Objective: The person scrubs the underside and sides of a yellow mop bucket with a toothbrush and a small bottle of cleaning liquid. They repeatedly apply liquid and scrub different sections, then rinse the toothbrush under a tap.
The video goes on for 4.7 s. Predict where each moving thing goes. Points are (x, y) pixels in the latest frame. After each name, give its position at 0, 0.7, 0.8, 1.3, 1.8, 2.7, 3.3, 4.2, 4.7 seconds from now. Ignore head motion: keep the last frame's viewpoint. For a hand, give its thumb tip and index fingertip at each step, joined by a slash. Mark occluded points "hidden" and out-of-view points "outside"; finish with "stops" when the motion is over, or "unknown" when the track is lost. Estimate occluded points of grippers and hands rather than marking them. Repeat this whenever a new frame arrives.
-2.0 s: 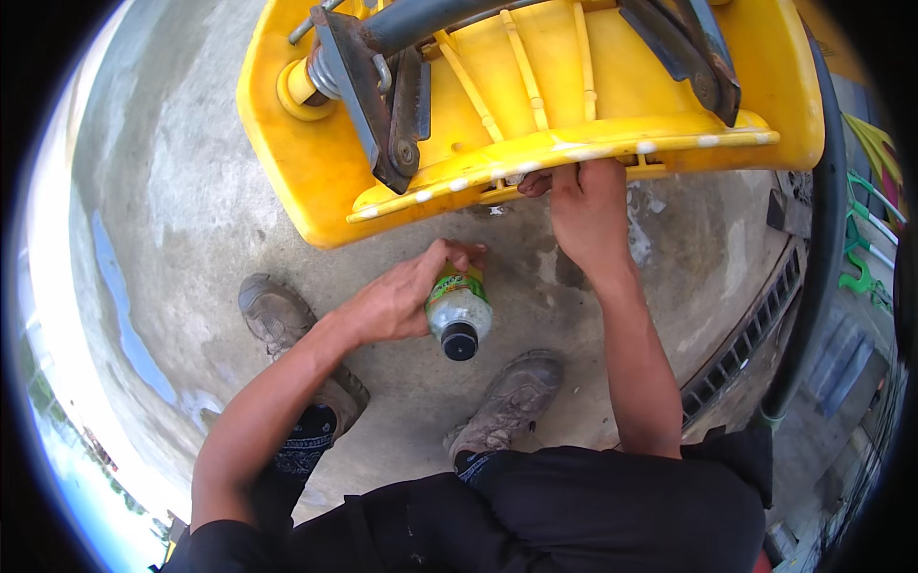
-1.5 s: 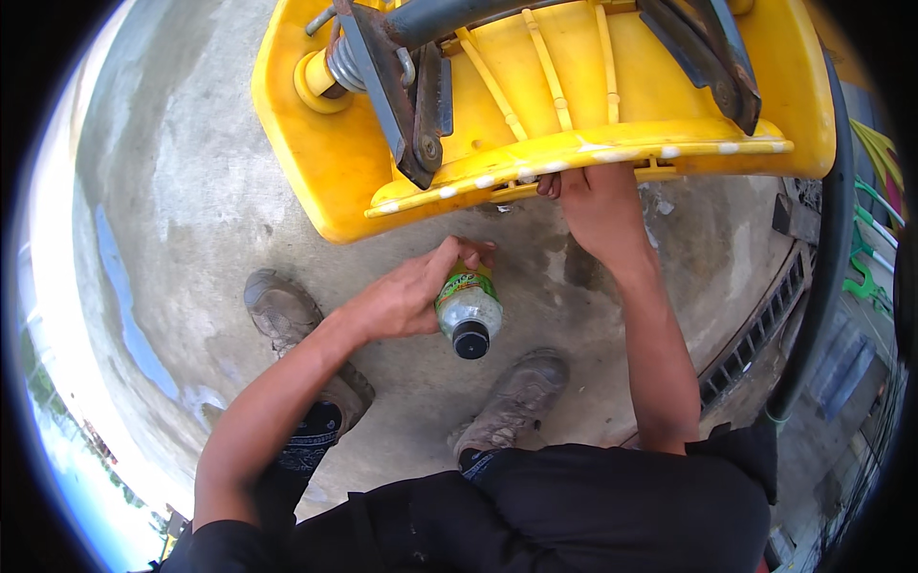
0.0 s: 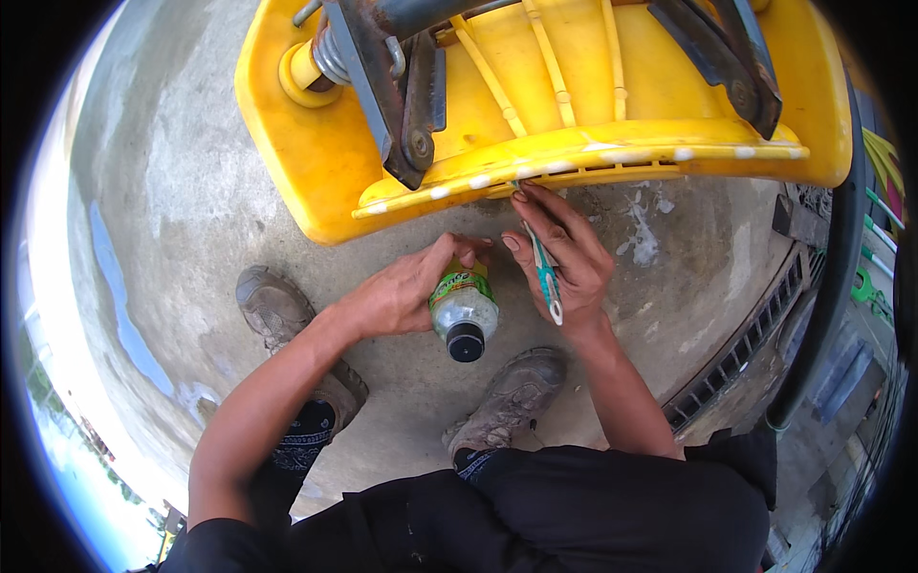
teal and white toothbrush: (544, 266) (570, 258) (593, 227) (592, 182) (571, 258) hidden hidden hidden hidden
left hand: (463, 313)/(465, 264) (463, 312)/(462, 266) (463, 313)/(461, 267) (395, 328)/(446, 268) (406, 387)/(498, 309) (440, 277)/(467, 253) (495, 239)/(498, 207) (496, 227)/(503, 214) (500, 213)/(502, 201)
right hand: (506, 232)/(517, 196) (537, 221)/(544, 201) (557, 203)/(561, 189) (557, 171)/(560, 165) (560, 257)/(561, 229) (527, 252)/(536, 224) (515, 260)/(532, 231) (499, 275)/(516, 243) (509, 270)/(520, 252)

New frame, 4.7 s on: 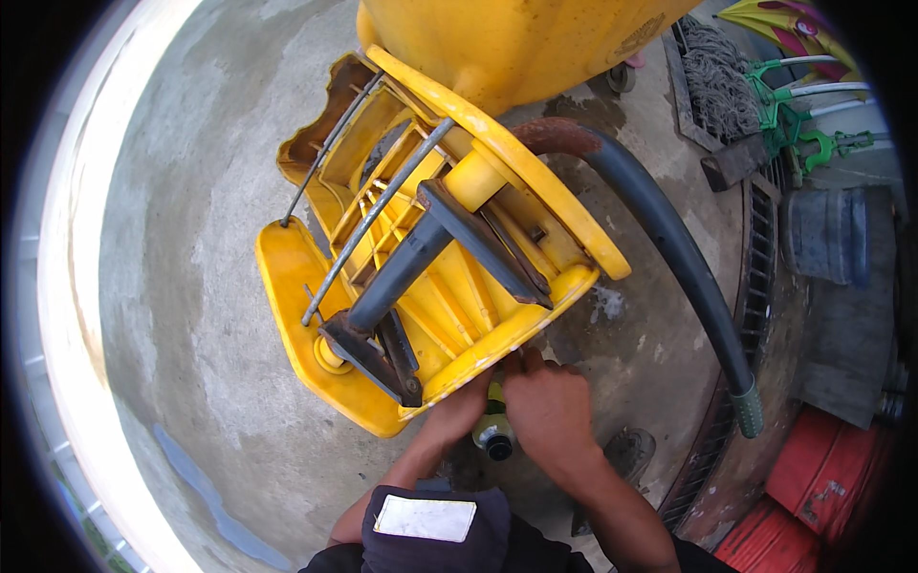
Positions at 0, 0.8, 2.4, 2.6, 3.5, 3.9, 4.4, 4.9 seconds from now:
teal and white toothbrush: hidden hidden hidden hidden hidden hidden (528, 385) (518, 360)
small plastic bottle with green label and black cap: (493, 424) (493, 424) (493, 424) (493, 424) (493, 424) (493, 424) (493, 424) (478, 445)
left hand: (491, 350)/(492, 334) (491, 353)/(493, 335) (491, 354)/(492, 340) (495, 352)/(494, 335) (497, 341)/(496, 330) (501, 351)/(511, 351) (506, 354)/(517, 362) (502, 311)/(515, 322)
right hand: (516, 384)/(517, 369) (514, 386)/(514, 364) (521, 390)/(516, 355) (526, 383)/(521, 349) (526, 380)/(513, 341) (519, 384)/(511, 355) (532, 424)/(541, 375) (511, 392)/(497, 379)

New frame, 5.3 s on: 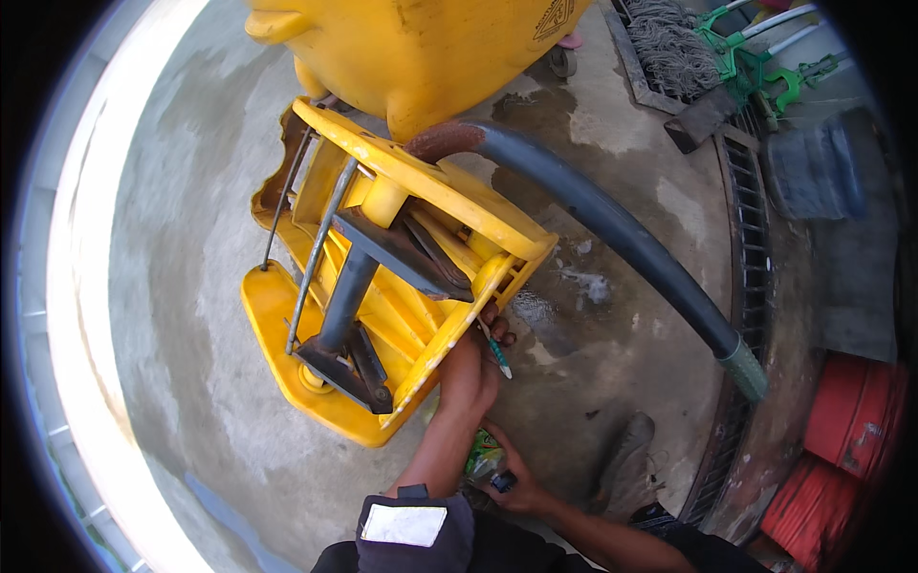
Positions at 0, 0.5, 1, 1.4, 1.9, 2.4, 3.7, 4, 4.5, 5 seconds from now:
teal and white toothbrush: (495, 347) (478, 337) hidden hidden hidden hidden hidden hidden hidden hidden
small plastic bottle with green label and black cap: (486, 458) (556, 360) (537, 324) (530, 312) (495, 336) (502, 337) (537, 341) (571, 350) (571, 328) (579, 309)
left hand: (462, 293)/(485, 297) (481, 339)/(496, 350) (487, 334)/(489, 343) (491, 339)/(486, 339) (496, 333)/(490, 319) (509, 333)/(501, 320) (492, 327)/(487, 325) (480, 336)/(473, 330) (463, 323)/(459, 319) (455, 327)/(448, 321)
right hand: (466, 468)/(473, 422) (554, 383)/(565, 330) (557, 349)/(549, 289) (567, 316)/(542, 269) (557, 324)/(541, 270) (557, 310)/(540, 261) (565, 327)/(576, 253) (560, 339)/(583, 271) (556, 329)/(574, 263) (551, 324)/(572, 259)

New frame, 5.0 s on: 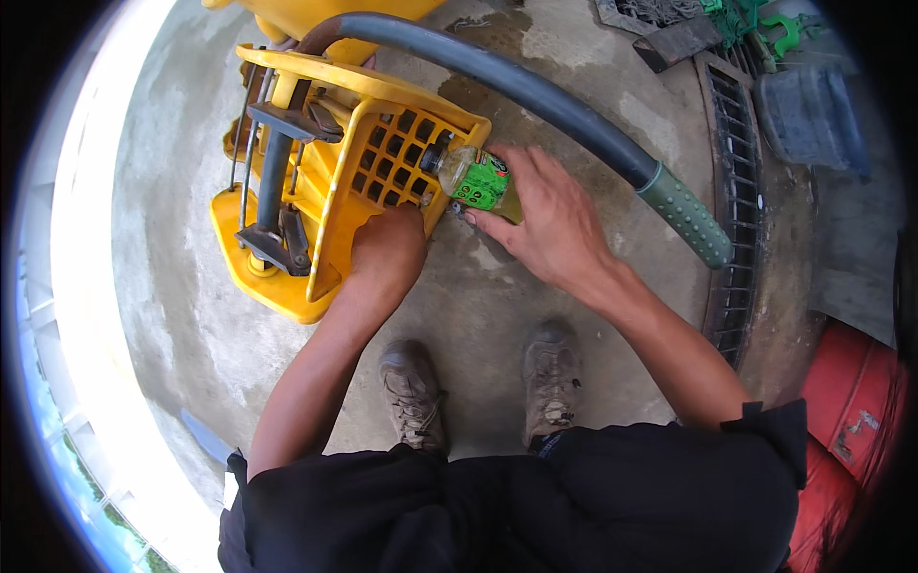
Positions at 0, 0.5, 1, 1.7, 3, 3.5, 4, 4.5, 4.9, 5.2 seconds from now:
teal and white toothbrush: hidden (413, 198) (395, 273) (421, 304) (434, 274) (426, 249) (432, 239) (445, 262) (452, 253) (448, 242)
small plastic bottle with green label and black cap: (478, 179) (500, 197) (538, 204) stops
left hand: (404, 229)/(402, 226) (407, 230)/(402, 232) (386, 299)/(381, 307) (417, 285)/(426, 289) (356, 239)/(338, 184) (345, 239)/(338, 188) (343, 239)/(340, 193) stops
right hand: (481, 214)/(501, 150) (499, 225)/(514, 168) (534, 236)/(548, 185) (418, 305)/(420, 328) (431, 258)/(422, 281) (431, 261)/(426, 285) (436, 246)/(429, 267) (450, 276)/(460, 282) (463, 266)/(471, 267) (461, 258)/(468, 257)

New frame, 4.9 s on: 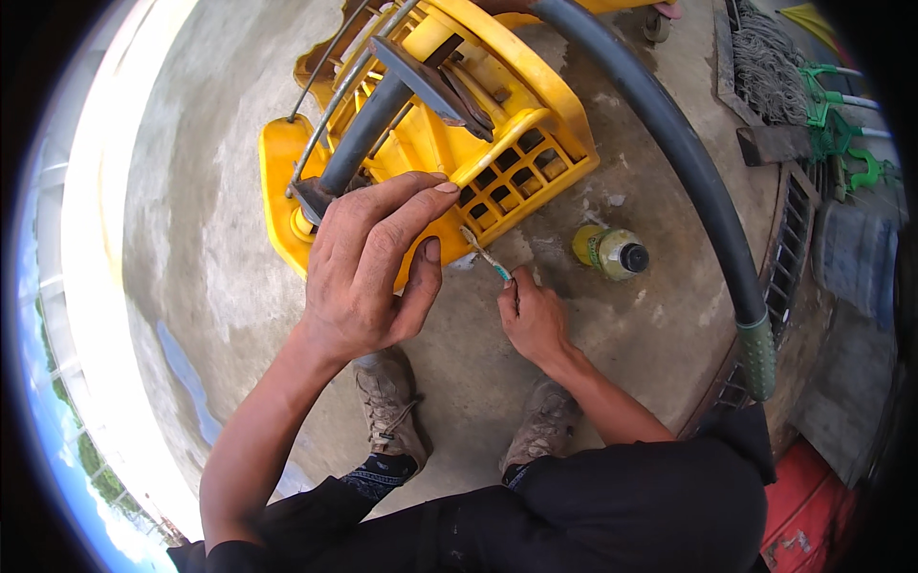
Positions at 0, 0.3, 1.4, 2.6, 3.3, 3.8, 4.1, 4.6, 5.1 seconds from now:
teal and white toothbrush: (496, 266) (496, 254) (495, 262) (523, 235) hidden hidden hidden hidden hidden
left hand: (415, 235)/(436, 189) (416, 236)/(434, 191) (411, 236)/(430, 192) (409, 237)/(425, 193) (457, 230)/(480, 174) (434, 215)/(473, 149) (438, 219)/(474, 156) (440, 220)/(474, 158) (446, 226)/(477, 160)
right hand: (504, 284)/(511, 287) (505, 275)/(511, 276) (506, 283)/(511, 286) (521, 254)/(520, 224) (568, 234)/(547, 208) (555, 202)/(537, 195) (536, 191)/(529, 186) (532, 193)/(522, 184) (530, 188)/(523, 177)

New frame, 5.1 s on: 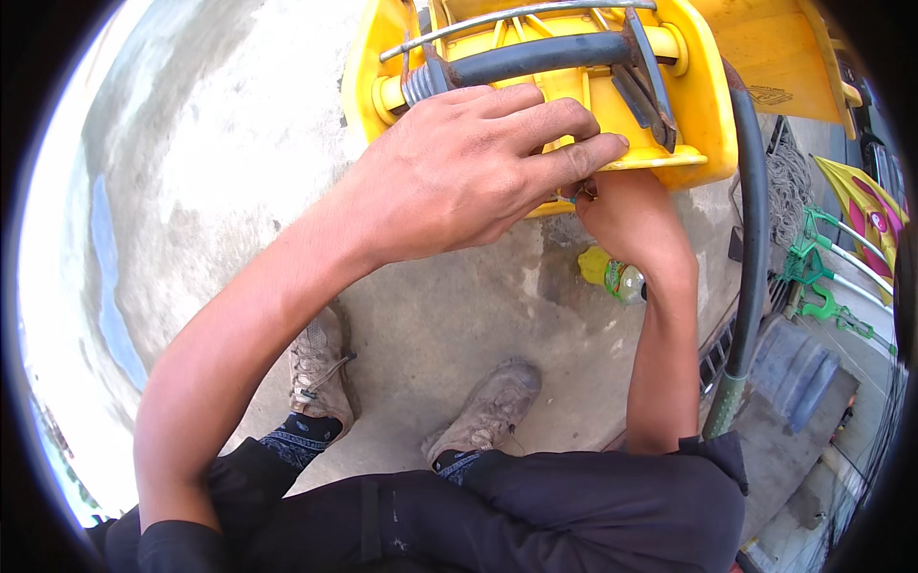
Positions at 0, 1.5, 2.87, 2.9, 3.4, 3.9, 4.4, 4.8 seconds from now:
teal and white toothbrush: hidden (599, 209) (547, 257) (551, 260) (601, 246) (614, 229) (624, 226) (634, 228)
small plastic bottle with green label and black cap: (614, 275) (614, 275) (614, 275) (614, 275) (614, 275) (614, 275) (573, 264) (535, 255)
left hand: (535, 187)/(619, 149) (533, 177)/(612, 146) (531, 183)/(614, 151) (530, 183)/(613, 151) (520, 173)/(611, 141) (521, 304)/(557, 286) (612, 299)/(610, 250) (534, 281)/(520, 225)
right hand: (584, 192)/(579, 179) (609, 186)/(591, 199) (531, 265)/(539, 258) (533, 268)/(541, 261) (593, 247)/(595, 245) (606, 229)/(607, 224) (617, 224)/(622, 213) (632, 227)/(628, 216)

